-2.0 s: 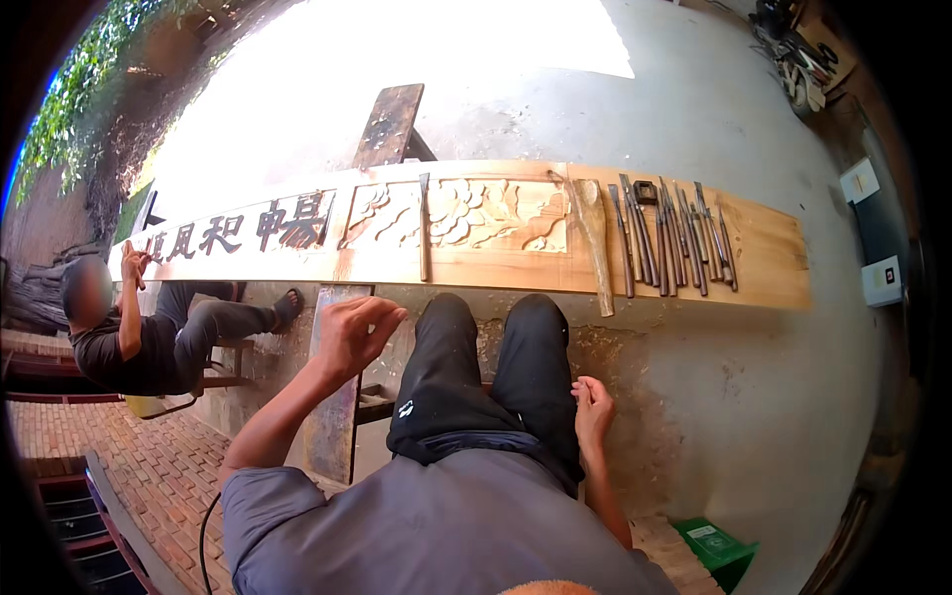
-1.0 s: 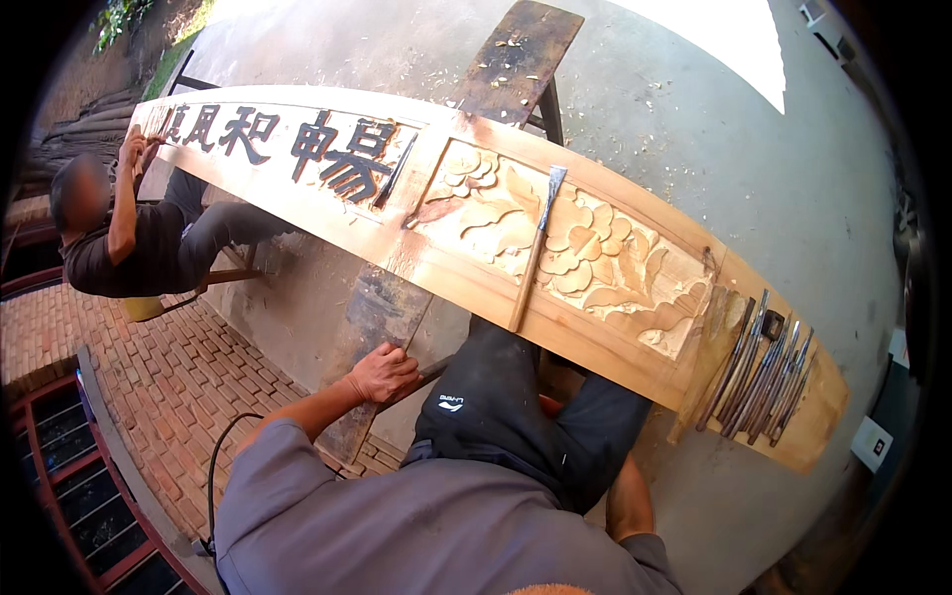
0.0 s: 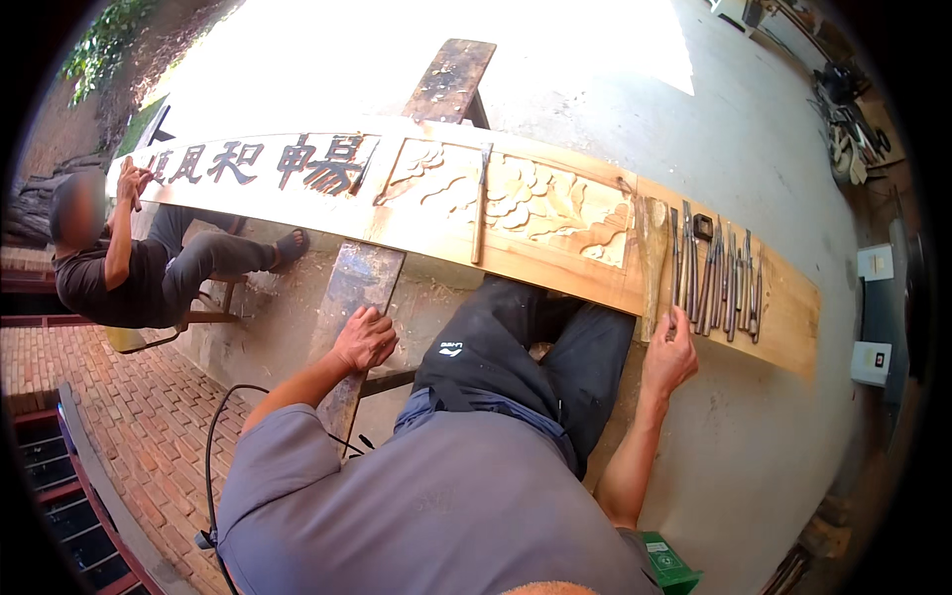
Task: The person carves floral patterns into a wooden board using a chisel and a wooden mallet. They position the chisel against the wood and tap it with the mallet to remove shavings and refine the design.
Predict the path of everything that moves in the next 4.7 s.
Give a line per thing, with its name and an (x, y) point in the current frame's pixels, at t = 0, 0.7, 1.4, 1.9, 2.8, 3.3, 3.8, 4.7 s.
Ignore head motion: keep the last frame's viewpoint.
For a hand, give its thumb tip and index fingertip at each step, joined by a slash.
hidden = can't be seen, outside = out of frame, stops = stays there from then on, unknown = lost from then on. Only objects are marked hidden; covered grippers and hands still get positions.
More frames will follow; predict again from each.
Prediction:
flat chisel with wooden handle: (480, 205) (480, 205) (473, 189) (470, 197) (495, 222) (503, 233) (545, 282) (475, 233)
wooden paddle mallet: (654, 260) (655, 258) (652, 254) (645, 248) (644, 249) (636, 242) (649, 246) (656, 244)
left hand: (394, 342)/(385, 340) (492, 236)/(475, 218) (475, 233)/(467, 221) (463, 228)/(465, 220) (505, 231)/(505, 219) (499, 240)/(504, 230) (515, 297)/(519, 283) (465, 249)/(461, 240)
right hand: (669, 318)/(678, 310) (644, 284)/(670, 280) (641, 280)/(668, 274) (632, 276)/(660, 267) (631, 279)/(659, 270) (625, 272)/(652, 264) (642, 273)/(665, 267) (650, 271)/(675, 267)

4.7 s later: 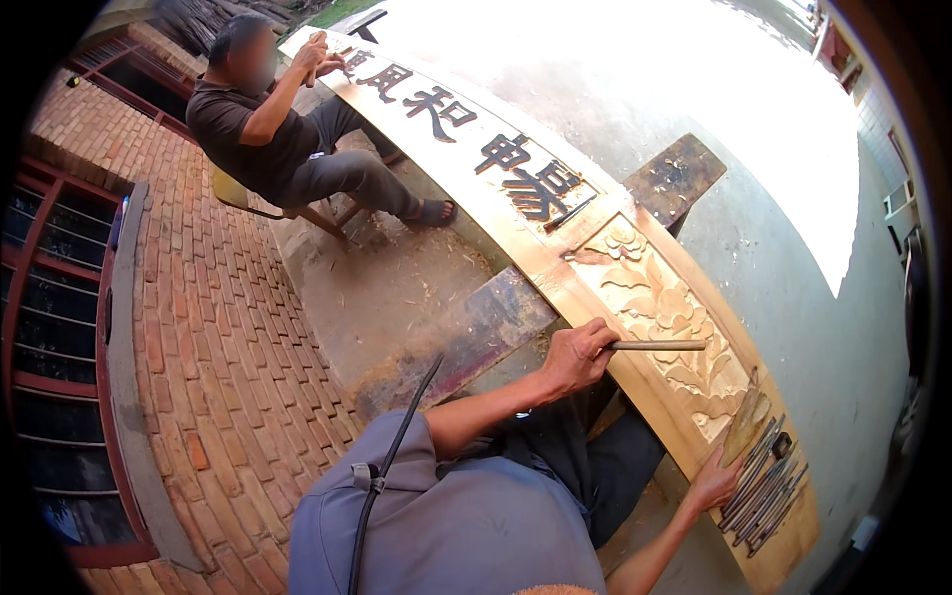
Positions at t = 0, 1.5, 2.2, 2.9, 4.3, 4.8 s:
flat chisel with wooden handle: (632, 345) (615, 425) (613, 428) (650, 450) (677, 472) (695, 469)
wooden paddle mallet: (742, 430) (740, 431) (737, 465) (775, 549) (776, 533) (776, 533)
left hand: (611, 349)/(614, 340) (599, 424)/(608, 416) (592, 417)/(602, 414) (630, 445)/(642, 433) (668, 467)/(684, 466) (685, 473)/(701, 469)
right hand: (723, 448)/(741, 456) (721, 448)/(741, 455) (715, 486)/(736, 492) (764, 554)/(762, 564) (672, 523)/(673, 512) (695, 519)/(696, 504)

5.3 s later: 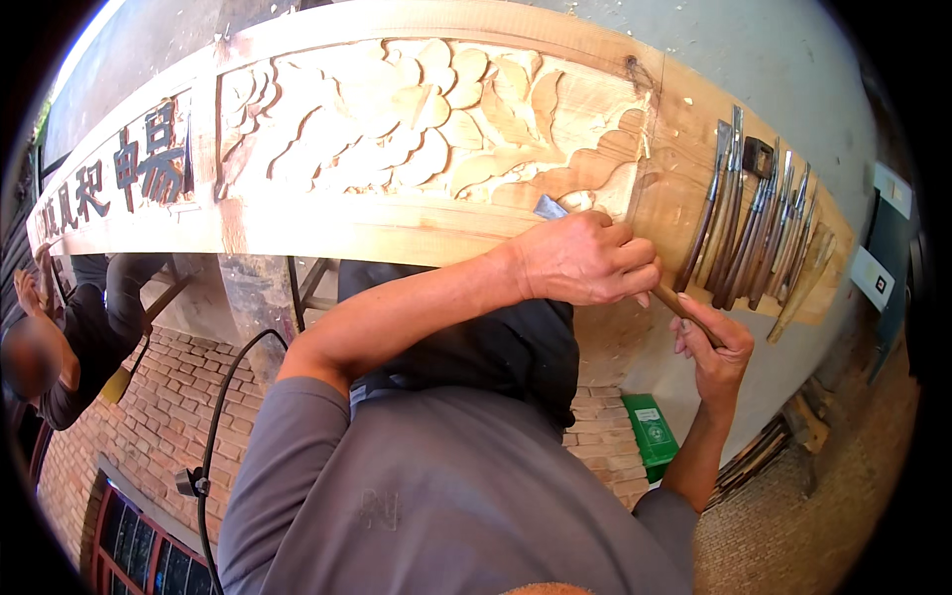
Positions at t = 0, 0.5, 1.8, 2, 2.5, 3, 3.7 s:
flat chisel with wooden handle: (632, 271) (633, 265) (619, 250) (618, 250) (603, 240) (626, 256) (614, 248)
left hand: (639, 294)/(639, 267) (646, 291)/(649, 263) (649, 291)/(621, 253) (649, 291)/(620, 254) (644, 280)/(610, 244) (646, 290)/(628, 260) (645, 284)/(615, 252)
right hand: (683, 324)/(682, 296) (688, 319)/(685, 290) (679, 295)/(673, 270) (679, 295)/(673, 270) (665, 282)/(657, 256) (683, 302)/(678, 277) (674, 291)/(667, 267)

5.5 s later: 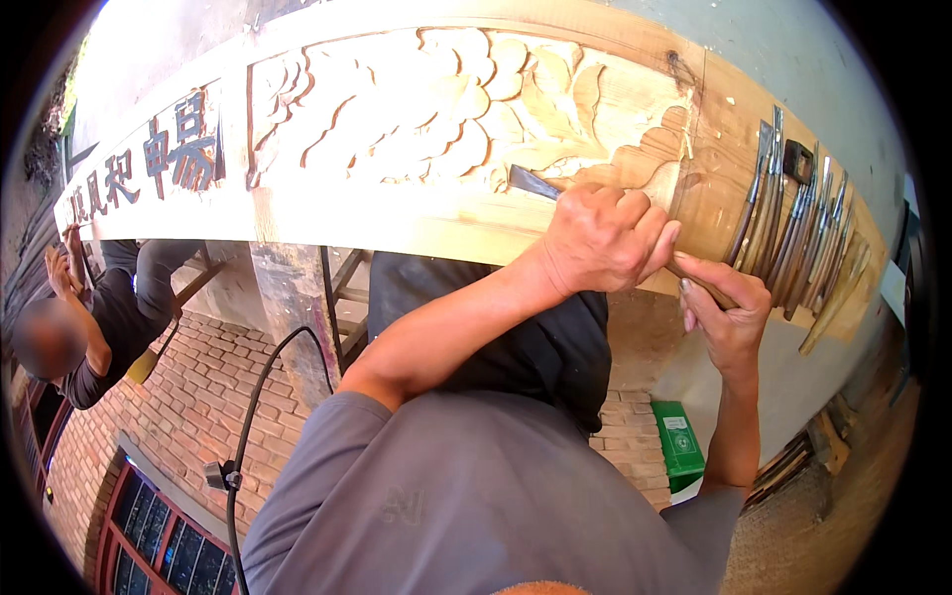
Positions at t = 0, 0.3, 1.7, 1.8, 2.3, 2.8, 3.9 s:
flat chisel with wooden handle: (625, 232) (676, 271) (679, 268) (679, 268) (670, 260) (665, 255) (662, 257)
left hand: (676, 242)/(639, 251) (689, 295)/(687, 263) (686, 285)/(692, 255) (686, 286)/(686, 257) (691, 296)/(668, 261) (693, 278)/(656, 258) (694, 288)/(658, 262)
right hand: (690, 290)/(683, 262) (729, 327)/(729, 302) (737, 320)/(733, 298) (735, 318)/(731, 295) (729, 312)/(724, 289) (722, 305)/(718, 283) (721, 309)/(717, 287)

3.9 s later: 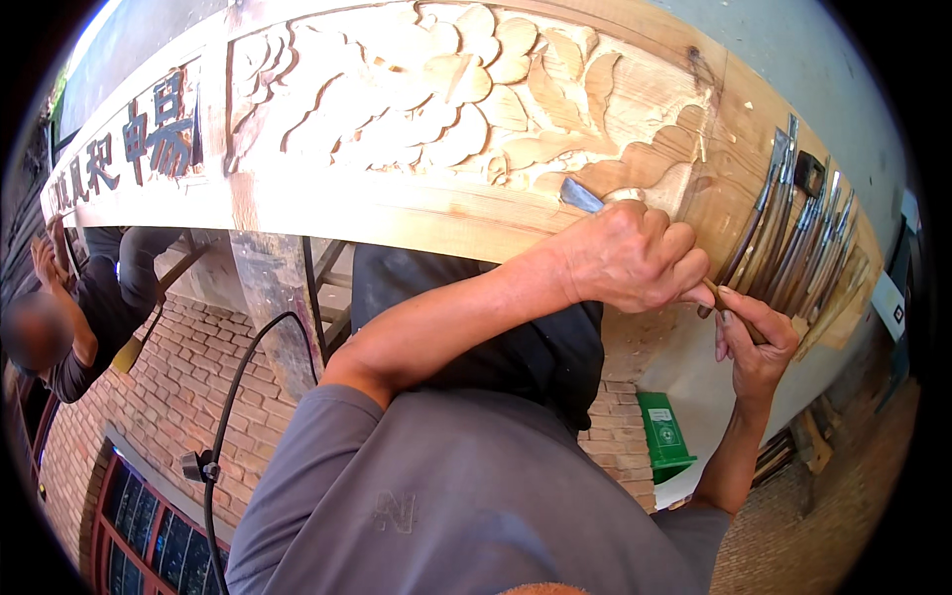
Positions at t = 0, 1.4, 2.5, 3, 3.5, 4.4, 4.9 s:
flat chisel with wooden handle: (666, 257) (672, 315) (553, 274) (429, 209) (437, 207) (430, 209) (427, 212)
left hand: (697, 293)/(662, 264) (706, 351)/(672, 323) (289, 135)/(306, 96) (248, 231)/(342, 175) (286, 189)/(342, 193) (272, 182)/(329, 238) (178, 195)/(303, 172)
right hand: (723, 314)/(721, 293) (742, 388)/(739, 346) (506, 270)/(515, 238) (371, 225)/(344, 201) (361, 229)/(349, 209) (354, 241)/(367, 208) (352, 233)/(385, 202)

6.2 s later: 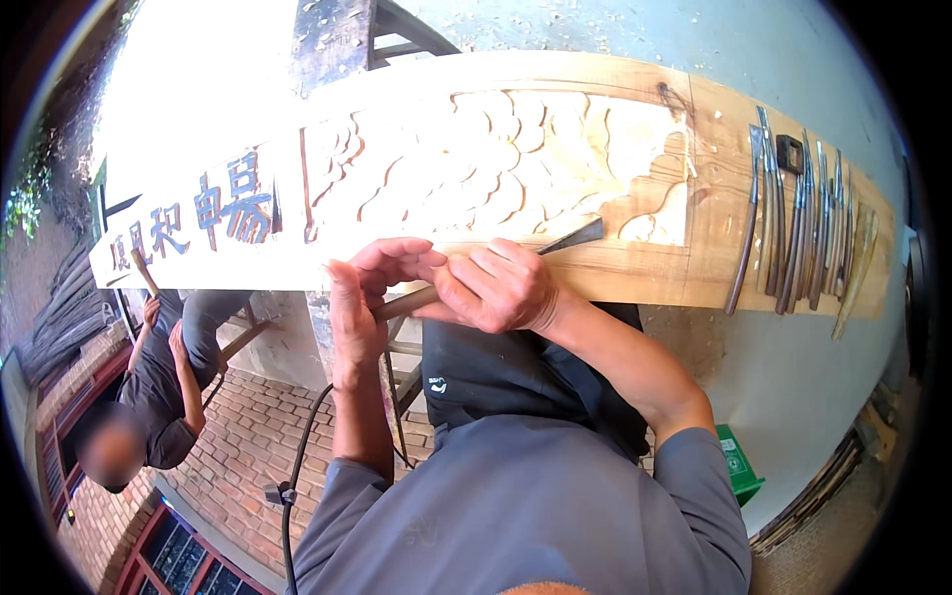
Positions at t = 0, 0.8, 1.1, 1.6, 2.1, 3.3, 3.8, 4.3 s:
left hand: (318, 260)/(425, 247) (338, 222)/(385, 228) (323, 284)/(422, 257) (295, 291)/(411, 261) (307, 282)/(415, 260) (336, 310)/(423, 268) (265, 294)/(403, 233) (245, 292)/(412, 223)
right hand: (425, 305)/(458, 278) (440, 289)/(454, 264) (440, 298)/(437, 267) (431, 306)/(428, 273) (428, 303)/(435, 280) (441, 304)/(437, 288) (434, 303)/(445, 286) (440, 295)/(450, 266)

